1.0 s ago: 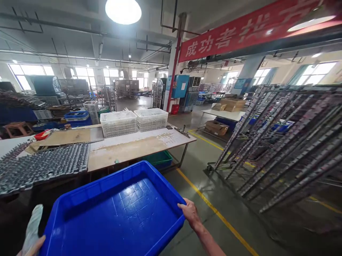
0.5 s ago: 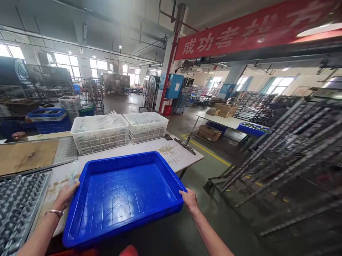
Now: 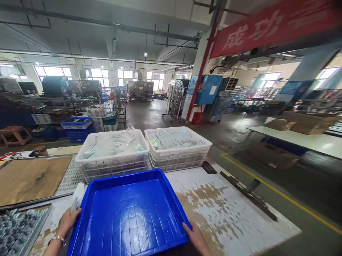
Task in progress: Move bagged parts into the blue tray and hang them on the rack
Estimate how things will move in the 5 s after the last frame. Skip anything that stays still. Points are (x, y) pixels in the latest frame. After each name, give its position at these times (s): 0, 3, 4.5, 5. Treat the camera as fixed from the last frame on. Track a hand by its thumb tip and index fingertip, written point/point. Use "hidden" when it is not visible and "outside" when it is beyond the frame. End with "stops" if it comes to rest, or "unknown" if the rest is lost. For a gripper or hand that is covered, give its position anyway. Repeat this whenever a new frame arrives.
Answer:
blue plastic tray: (130, 219) (123, 198) stops
single curved bagged part: (76, 203) (126, 198) hidden (109, 175)
bunch of curved bagged parts: hidden (117, 152) (125, 155) (129, 149)
left hand: (77, 204)/(76, 208) (102, 202)/(102, 206) (119, 162)/(121, 154) (121, 155)/(122, 144)
right hand: (184, 221)/(183, 220) (129, 207)/(120, 193) unknown

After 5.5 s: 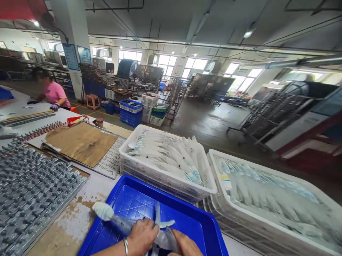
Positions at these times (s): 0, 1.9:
blue plastic tray: (152, 231) (153, 251)
bunch of curved bagged parts: (147, 233) outside
right hand: (169, 255)/(166, 229) outside

